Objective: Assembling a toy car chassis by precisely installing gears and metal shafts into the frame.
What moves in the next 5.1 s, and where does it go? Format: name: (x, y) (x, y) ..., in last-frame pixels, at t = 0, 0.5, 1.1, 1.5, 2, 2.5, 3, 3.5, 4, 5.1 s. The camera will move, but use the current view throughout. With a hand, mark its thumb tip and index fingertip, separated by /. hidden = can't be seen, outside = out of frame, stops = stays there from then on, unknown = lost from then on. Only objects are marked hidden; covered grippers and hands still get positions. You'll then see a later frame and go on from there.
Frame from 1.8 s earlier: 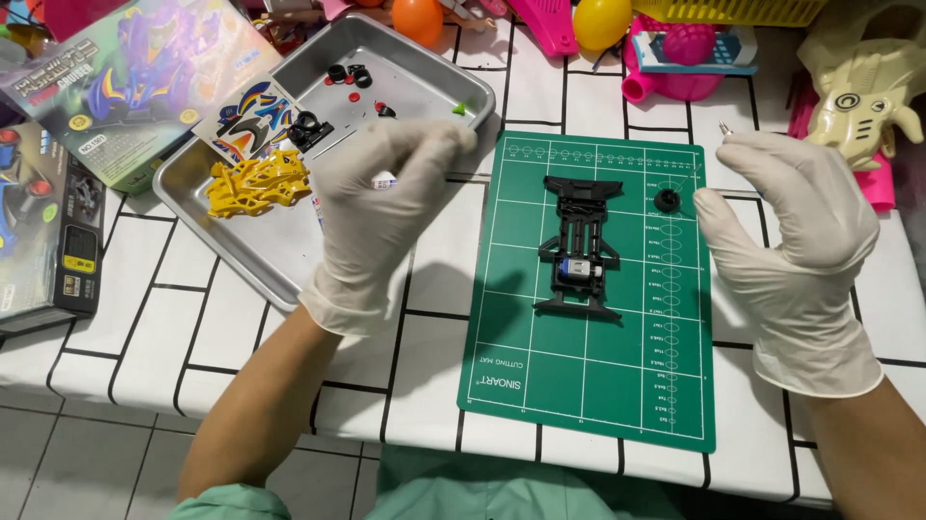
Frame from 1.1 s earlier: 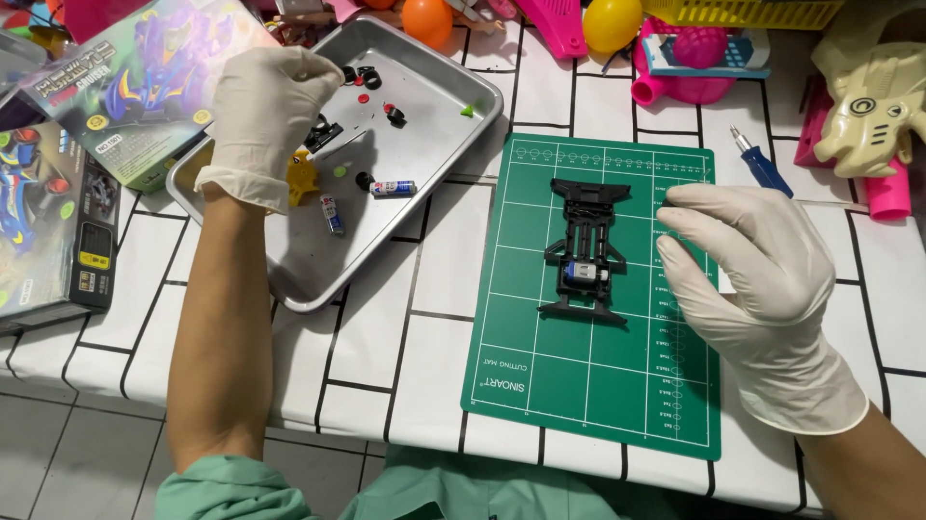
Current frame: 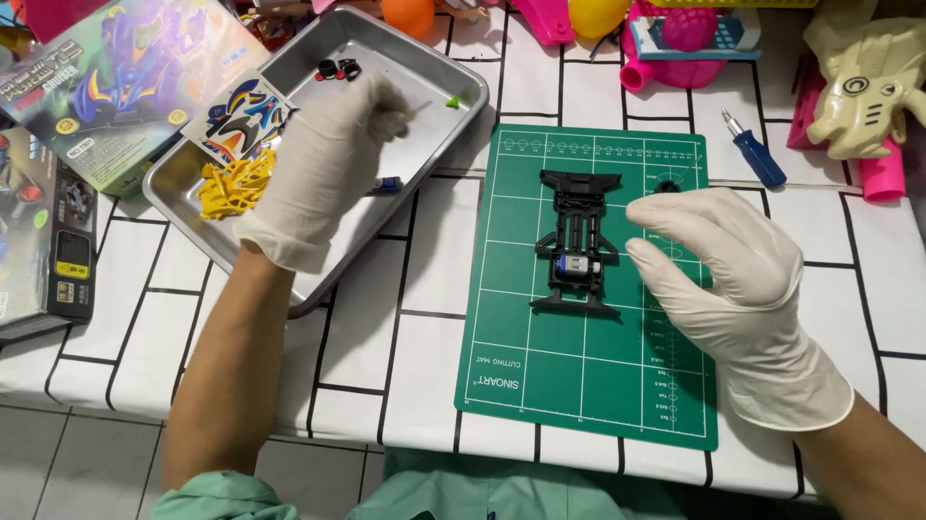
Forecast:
thin metal axle shaft: (412, 111) (590, 258) (606, 259) (636, 239) (643, 230) (613, 249) (589, 265) (585, 274) (588, 278) hidden
small black wheel: (378, 112) (378, 112) (378, 112) (378, 112) (383, 82) (556, 245) (564, 256) (568, 269) (572, 276) (572, 281)
left hand: (392, 117)/(397, 113) (556, 254)/(577, 263) (483, 118)/(486, 87) (380, 95)/(371, 94) (398, 97)/(388, 85) (569, 269)/(565, 227) (565, 279)/(570, 237) (568, 287)/(576, 252) (571, 292)/(578, 254) (567, 289)/(584, 254)
right hand: (630, 231)/(633, 215) (593, 272)/(602, 243) (624, 247)/(622, 239) (630, 246)/(622, 228) (630, 241)/(623, 218) (636, 235)/(628, 228) (613, 264)/(606, 263) (600, 274)/(597, 277) (599, 280)/(598, 278) (601, 285)/(591, 290)

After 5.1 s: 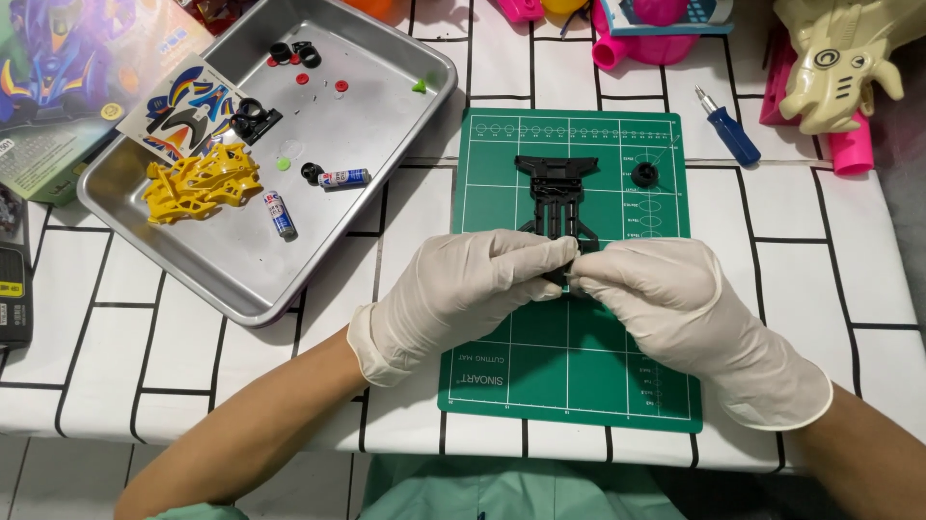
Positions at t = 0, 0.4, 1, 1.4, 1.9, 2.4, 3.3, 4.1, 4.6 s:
left hand: (550, 281)/(566, 245) (552, 286)/(548, 285) (554, 285)/(576, 265) (549, 282)/(572, 258) (561, 302)/(574, 252) (562, 303)/(571, 254) (558, 287)/(577, 243) (560, 288)/(575, 260) (559, 306)/(550, 290)
right hand: (585, 275)/(575, 281) (604, 266)/(586, 266) (581, 285)/(566, 279) (581, 286)/(563, 283) (590, 266)/(554, 271) (577, 281)/(556, 279) (583, 278)/(562, 285) (575, 285)/(550, 292) (572, 285)/(565, 281)

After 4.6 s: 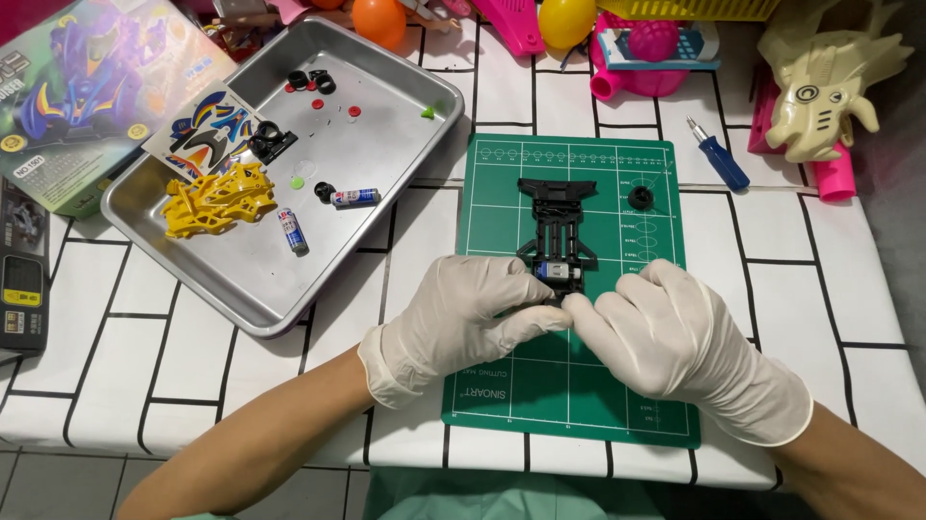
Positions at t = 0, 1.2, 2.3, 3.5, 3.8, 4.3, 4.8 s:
left hand: (563, 320)/(554, 305) (567, 310)/(573, 282) (567, 299)/(572, 265) (564, 322)/(557, 297) (563, 308)/(563, 276) (560, 309)/(557, 277) (555, 304)/(564, 279)
right hand: (575, 300)/(568, 297) (575, 303)/(562, 326) (575, 287)/(572, 297) (588, 288)/(568, 295) (576, 289)/(569, 301) (575, 291)/(560, 296) (575, 295)/(554, 309)

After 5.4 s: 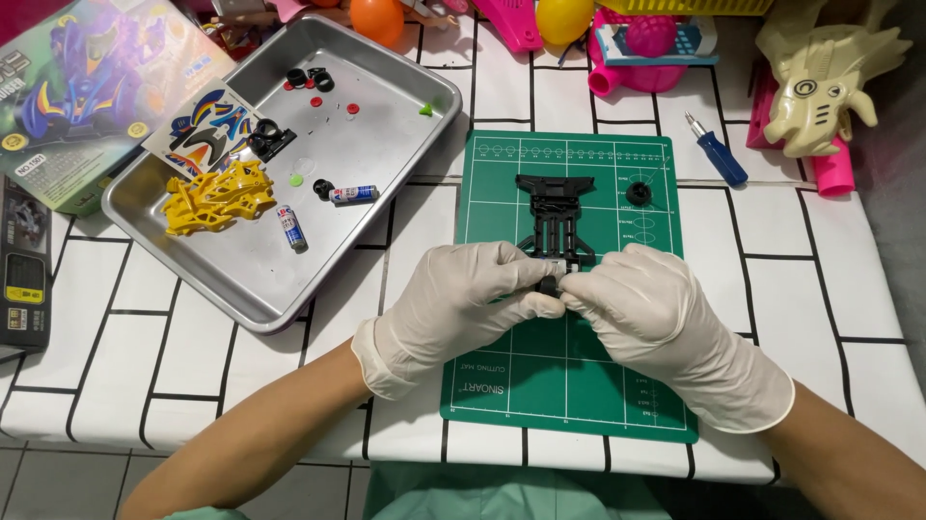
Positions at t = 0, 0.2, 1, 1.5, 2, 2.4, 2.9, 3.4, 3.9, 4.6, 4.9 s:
thin metal axle shaft: (561, 287) (561, 280) (632, 208) (669, 210) (660, 212) (656, 213) (658, 213) (660, 213) (660, 213) hidden hidden
small black wheel: (548, 286) (548, 277) (610, 210) (653, 212) (645, 215) stops
left hand: (556, 305)/(551, 273) (555, 292)/(552, 254) (549, 274)/(544, 242) (546, 270)/(543, 238) (544, 266)/(545, 243) (543, 266)/(546, 244) (546, 268)/(543, 240) (525, 241)/(529, 221) (332, 94)/(338, 87) (255, 151)/(269, 139) (257, 156)/(277, 146)
right hand: (567, 283)/(556, 290) (565, 280)/(563, 277) (652, 203)/(650, 216) (689, 192)/(690, 209) (673, 205)/(665, 211) (662, 204)/(658, 214) (655, 210)/(654, 209) (688, 210)/(686, 177) (687, 184)/(675, 186) (643, 207)/(636, 210) (639, 210)/(630, 210)

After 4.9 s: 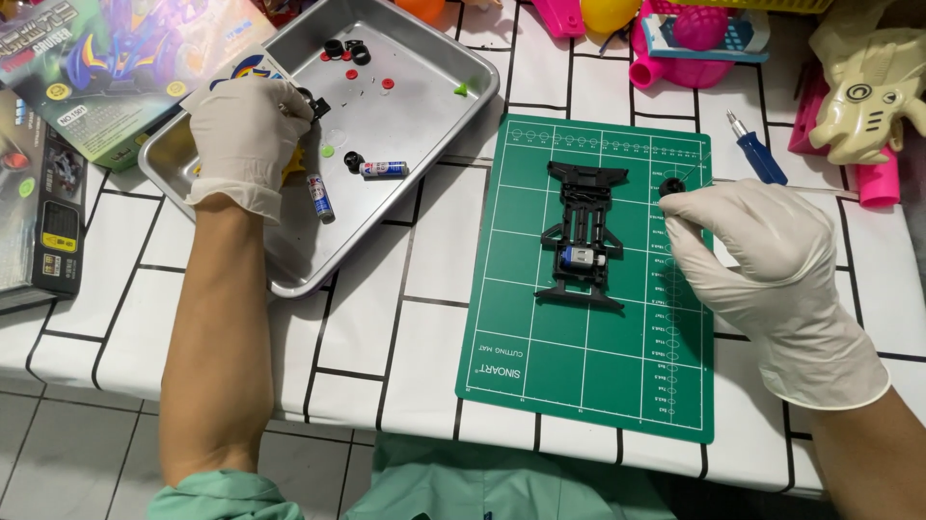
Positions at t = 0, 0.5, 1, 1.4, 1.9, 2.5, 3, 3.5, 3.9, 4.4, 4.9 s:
black toy car chassis with motor: (583, 234) (583, 234) (583, 234) (583, 234) (583, 234) (585, 235) (584, 235) (582, 260) stops
flat black plastic gear cover: (314, 111) (358, 96) (530, 167) (599, 235) (620, 233) (624, 196) (610, 188) (592, 200) stops
left hand: (288, 126)/(308, 118) (336, 104)/(349, 95) (484, 166)/(504, 168) (572, 239)/(577, 229) (593, 250)/(596, 236) (563, 232)/(572, 207) (548, 246)/(573, 220) (540, 267)/(570, 250) (543, 263)/(563, 240) (553, 222)/(571, 191) (555, 220)/(572, 200)
right hand: (674, 206)/(666, 205) (666, 211)/(658, 210) (628, 235)/(625, 223) (590, 266)/(597, 214) (592, 264)/(602, 232) (614, 228)/(628, 190) (613, 210)/(612, 191) (611, 209)/(601, 208) (603, 216)/(596, 216) (600, 216)/(593, 218) (608, 219)/(597, 220)

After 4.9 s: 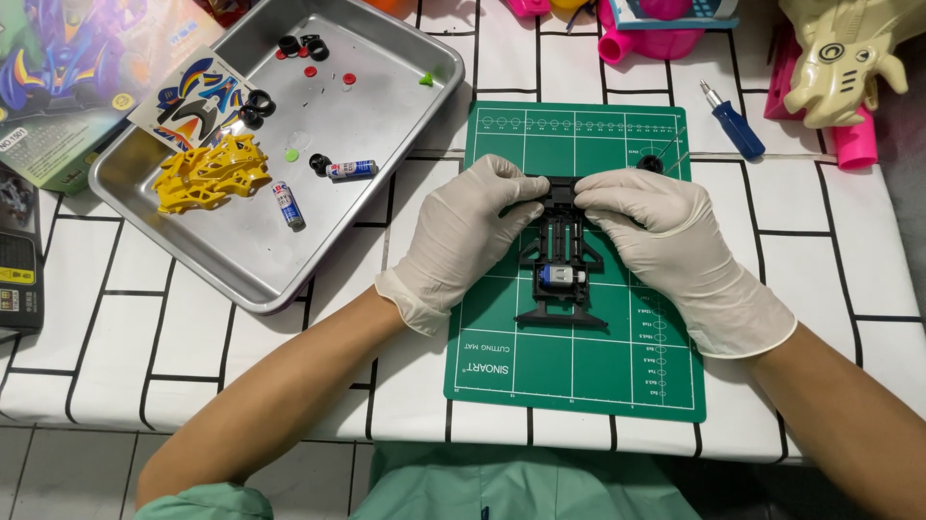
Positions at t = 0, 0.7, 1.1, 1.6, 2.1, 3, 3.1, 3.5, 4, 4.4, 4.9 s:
left hand: (534, 208)/(549, 186) (540, 205)/(545, 192) (541, 206)/(545, 195) (541, 209)/(540, 204) (539, 210)/(539, 202) (543, 204)/(534, 172) stops
right hand: (587, 203)/(576, 205) (586, 205)/(573, 206) (586, 206)/(572, 209) (592, 208)/(575, 213) (609, 212)/(573, 211) (621, 220)/(578, 200) stops

